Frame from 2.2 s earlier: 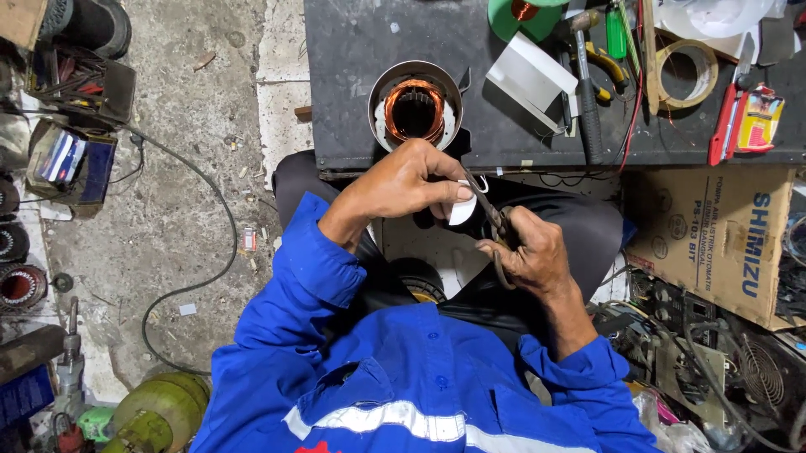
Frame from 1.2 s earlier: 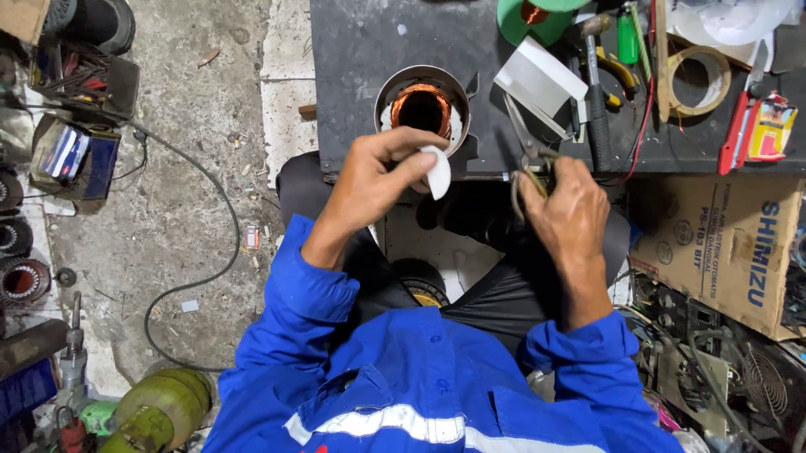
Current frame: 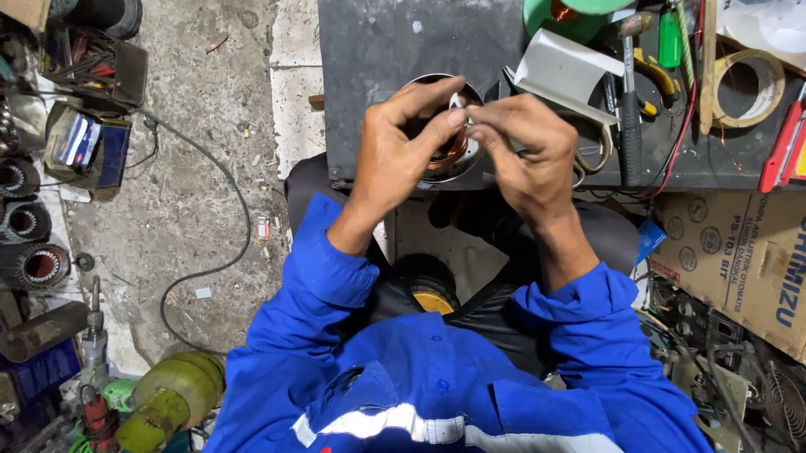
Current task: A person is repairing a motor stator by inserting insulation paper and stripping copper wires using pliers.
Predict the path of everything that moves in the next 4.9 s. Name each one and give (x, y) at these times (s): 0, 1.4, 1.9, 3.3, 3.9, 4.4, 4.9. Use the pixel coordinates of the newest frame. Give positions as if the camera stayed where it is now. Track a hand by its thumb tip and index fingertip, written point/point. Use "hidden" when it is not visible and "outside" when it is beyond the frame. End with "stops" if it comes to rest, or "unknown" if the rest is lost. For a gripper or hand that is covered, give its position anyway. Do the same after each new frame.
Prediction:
left hand: (463, 115)/(462, 80) (428, 101)/(442, 92) (414, 104)/(427, 86) (428, 142)/(404, 124) (410, 139)/(405, 120) stops
right hand: (469, 124)/(468, 112) (469, 117)/(476, 113) (466, 113)/(476, 116) (420, 95)/(427, 91) (420, 98)/(427, 94) (421, 96)/(428, 95) (428, 95)/(425, 99)

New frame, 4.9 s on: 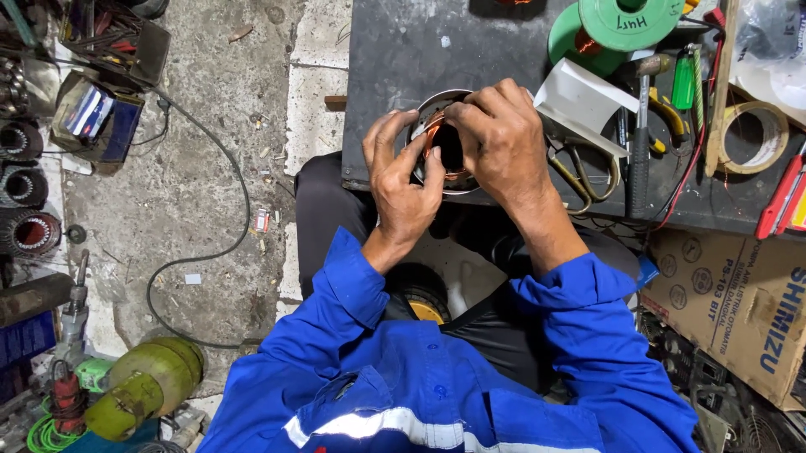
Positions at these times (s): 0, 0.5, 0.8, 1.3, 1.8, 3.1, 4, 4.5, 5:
left hand: (432, 148)/(434, 127) (430, 147)/(433, 130) (432, 146)/(434, 133) (436, 153)/(434, 131) (439, 149)/(440, 131) (441, 114)/(438, 113) (448, 111)/(448, 102) (455, 107)/(449, 102) (455, 106)/(445, 104)
right hand: (455, 108)/(452, 111) (463, 107)/(454, 109) (469, 104)/(452, 107) (444, 115)/(436, 110) (459, 118)/(446, 118) (459, 103)/(461, 107) (478, 112)/(475, 106) (480, 117)/(486, 112) (477, 118)/(483, 108)

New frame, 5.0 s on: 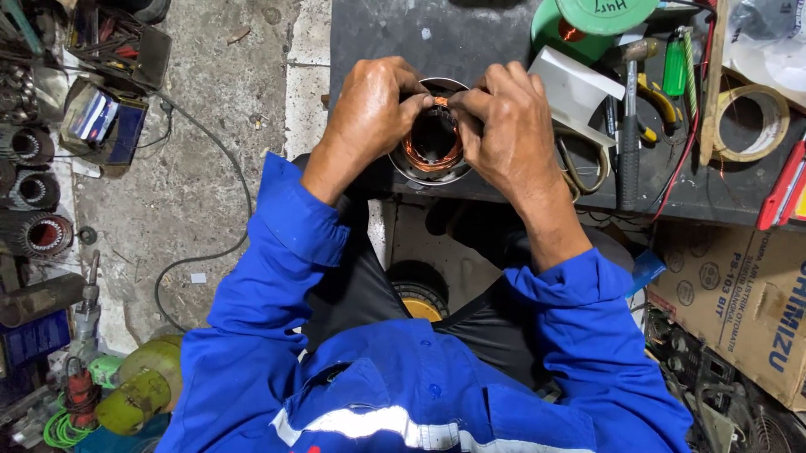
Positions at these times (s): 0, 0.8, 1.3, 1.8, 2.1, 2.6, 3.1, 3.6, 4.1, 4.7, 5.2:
left hand: (432, 99)/(423, 98) (433, 101)/(422, 95) (433, 99)/(424, 94) (423, 103)/(422, 104) (431, 99)/(423, 98) (416, 104)/(418, 90) (411, 123)/(407, 98) (408, 123)/(410, 105) (403, 118)/(406, 94) (409, 127)/(415, 106) (410, 123)/(413, 104)
right hand: (453, 111)/(458, 101) (459, 114)/(458, 102) (459, 112)/(457, 103) (453, 114)/(462, 109) (457, 114)/(462, 111) (467, 124)/(469, 118) (471, 142)/(469, 127) (462, 134)/(463, 112) (461, 127)/(453, 111) (456, 132)/(459, 118) (456, 133)/(460, 114)

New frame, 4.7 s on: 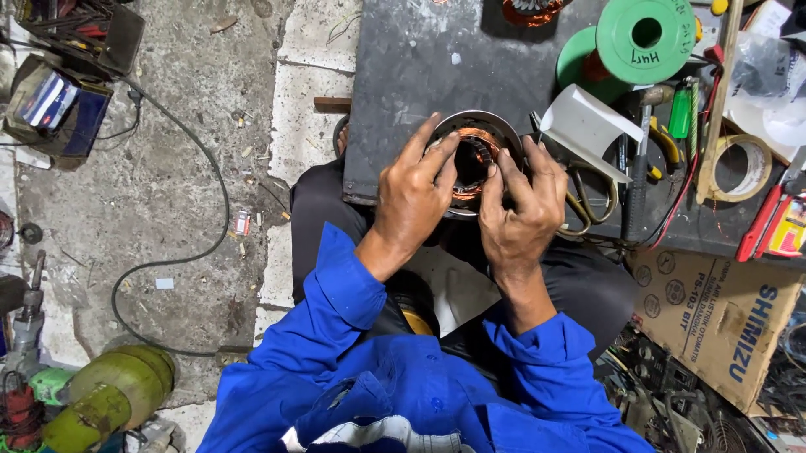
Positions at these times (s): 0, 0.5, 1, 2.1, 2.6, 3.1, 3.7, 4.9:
left hand: (449, 157)/(458, 138) (449, 153)/(456, 135) (445, 167)/(456, 138) (446, 226)/(451, 170) (436, 204)/(445, 172) (446, 222)/(445, 185) (455, 226)/(455, 181) (453, 215)/(441, 185)
right hand: (495, 166)/(500, 152) (494, 166)/(500, 149) (502, 171)/(502, 153) (460, 214)/(453, 189) (460, 212)/(449, 190) (474, 223)/(513, 176) (489, 224)/(521, 180) (494, 216)/(524, 176)

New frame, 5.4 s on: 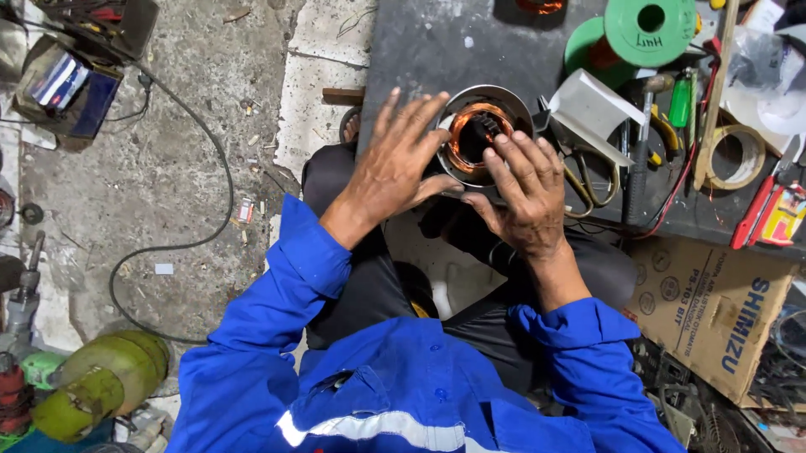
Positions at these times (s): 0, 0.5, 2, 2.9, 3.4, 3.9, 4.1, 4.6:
short thin copper wire: hidden hidden outside outside hidden hidden hidden (469, 112)
left hand: (469, 185)/(450, 134) (450, 180)/(460, 138) (441, 0)/(446, 2) outside/(433, 6) unknown
right hand: (460, 194)/(484, 151) (447, 188)/(457, 158) (560, 185)/(574, 168) (561, 184)/(576, 168) (555, 182)/(568, 165) (546, 182)/(560, 165) (550, 180)/(561, 165) (588, 202)/(609, 179)

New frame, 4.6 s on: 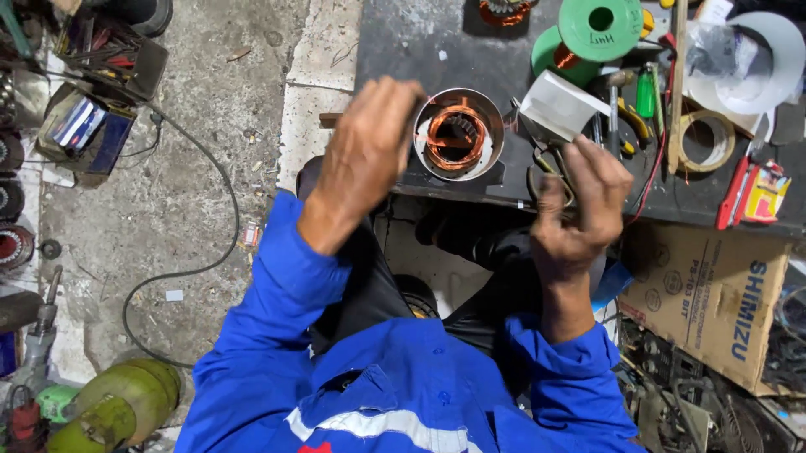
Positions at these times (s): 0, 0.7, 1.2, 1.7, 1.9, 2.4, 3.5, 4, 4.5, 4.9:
short thin copper wire: (435, 101) (486, 211) (499, 230) (497, 229) (494, 228) (506, 225) (501, 226) (499, 237) (510, 235) (510, 230)
left hand: (388, 112)/(419, 97) (460, 140)/(479, 128) (490, 191)/(496, 190) (493, 160)/(485, 165) (498, 152)/(489, 161) (517, 244)/(530, 227) (513, 239)/(504, 248) (509, 225)/(503, 233) (509, 191)/(503, 202) (507, 174)/(502, 190)
right hand: (548, 172)/(563, 148) (529, 224)/(519, 218) (517, 239)/(511, 230) (516, 245)/(504, 244) (513, 246)/(499, 248) (524, 243)/(508, 249) (508, 253)/(495, 261) (512, 261)/(496, 263) (522, 275)/(504, 272) (526, 275)/(508, 274)

